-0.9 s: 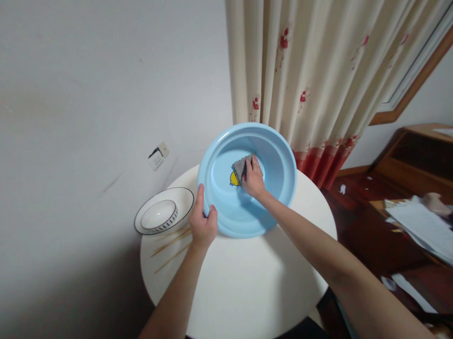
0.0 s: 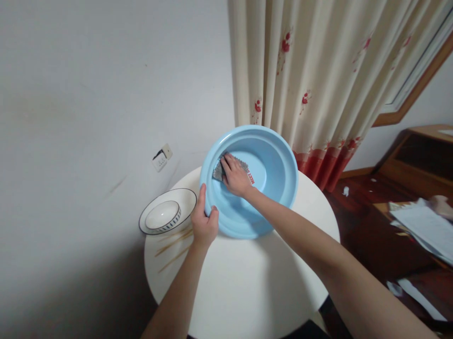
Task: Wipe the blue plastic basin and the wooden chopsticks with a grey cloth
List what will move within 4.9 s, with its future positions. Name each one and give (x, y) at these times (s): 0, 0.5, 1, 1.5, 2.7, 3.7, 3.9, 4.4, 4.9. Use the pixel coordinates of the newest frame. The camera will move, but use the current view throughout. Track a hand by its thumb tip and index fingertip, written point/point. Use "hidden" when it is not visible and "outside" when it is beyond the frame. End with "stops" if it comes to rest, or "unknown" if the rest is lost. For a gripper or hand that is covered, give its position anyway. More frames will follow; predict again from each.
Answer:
grey cloth: (222, 169) (247, 167) (252, 178) (246, 188) (248, 191) (249, 194) (249, 194) (249, 196) (234, 191)
left hand: (214, 206)/(203, 184) (214, 206)/(204, 184) (214, 205)/(203, 184) (214, 205)/(202, 182) (210, 203)/(196, 183) (208, 202)/(196, 185) (205, 193)/(196, 180) (203, 166)/(199, 151) (206, 169)/(202, 152)
right hand: (224, 176)/(221, 160) (248, 167)/(253, 157) (253, 178)/(259, 169) (249, 188)/(254, 185) (252, 199)/(256, 181) (253, 199)/(255, 185) (255, 197)/(256, 185) (253, 200)/(254, 187) (237, 201)/(235, 182)

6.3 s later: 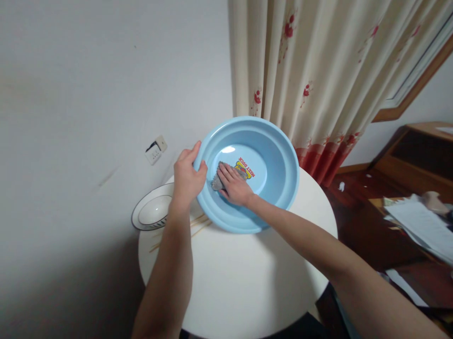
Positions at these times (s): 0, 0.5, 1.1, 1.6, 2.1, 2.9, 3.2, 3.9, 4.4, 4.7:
grey cloth: (220, 179) (218, 176) (223, 184) (226, 190) (222, 175) (252, 172) (252, 175) (249, 188) (245, 194) (245, 193)
right hand: (219, 190)/(217, 171) (216, 187)/(213, 169) (221, 194)/(212, 180) (224, 198)/(214, 187) (222, 184)/(213, 169) (249, 172)/(256, 161) (251, 176)/(257, 165) (248, 186)/(255, 181) (246, 193)/(252, 185) (246, 193)/(252, 185)

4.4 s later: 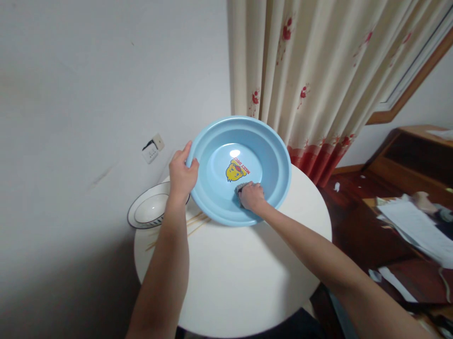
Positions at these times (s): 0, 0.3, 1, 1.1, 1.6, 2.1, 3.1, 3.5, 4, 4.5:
grey cloth: (241, 193) (241, 192) (241, 192) (241, 192) (241, 193) (242, 192) (225, 196) (223, 200) (244, 201) (223, 203)
right hand: (242, 191)/(248, 184) (242, 191)/(248, 184) (242, 192)/(248, 185) (242, 191)/(249, 184) (242, 191)/(249, 184) (242, 192)/(248, 184) (226, 196)/(225, 192) (223, 201)/(220, 200) (245, 200)/(247, 202) (221, 202)/(217, 205)

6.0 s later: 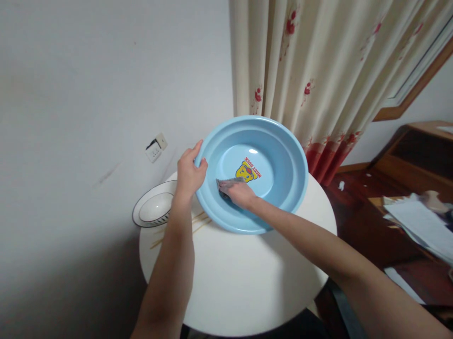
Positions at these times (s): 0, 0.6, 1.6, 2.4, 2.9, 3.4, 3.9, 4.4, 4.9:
grey cloth: (226, 187) (224, 177) (251, 160) (264, 183) (263, 193) (249, 197) (234, 201) (255, 170) (232, 187)
right hand: (224, 190)/(219, 190) (226, 183)/(216, 182) (256, 160)/(251, 152) (261, 180)/(262, 176) (261, 187)/(261, 183) unknown

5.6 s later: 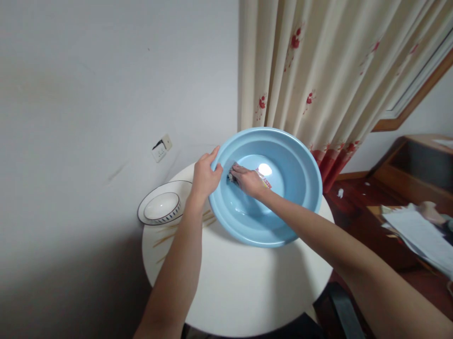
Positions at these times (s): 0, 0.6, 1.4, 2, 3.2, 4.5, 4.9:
light blue plastic basin: (265, 186) (265, 187) (260, 180) (258, 178) (265, 186) stops
grey cloth: (234, 176) (256, 167) (255, 190) (253, 206) (235, 176) (258, 168) (270, 189)
right hand: (238, 177)/(231, 172) (258, 165)/(252, 158) unknown

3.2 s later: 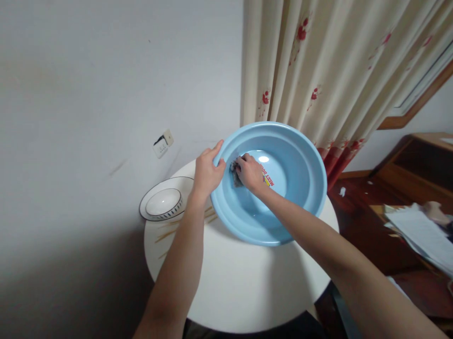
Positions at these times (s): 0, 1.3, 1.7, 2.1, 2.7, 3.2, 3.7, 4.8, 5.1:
grey cloth: (237, 172) (261, 165) (273, 186) (272, 187) (248, 186) (266, 174) (255, 178) (250, 163) (267, 171)
right hand: (238, 166)/(237, 164) (263, 161)/(260, 157) (276, 183)/(275, 179) (276, 180)/(274, 180) (252, 191)/(242, 191) (269, 176)/(263, 166) (259, 180)/(252, 171) (254, 165)/(246, 156) (272, 169)/(269, 160)

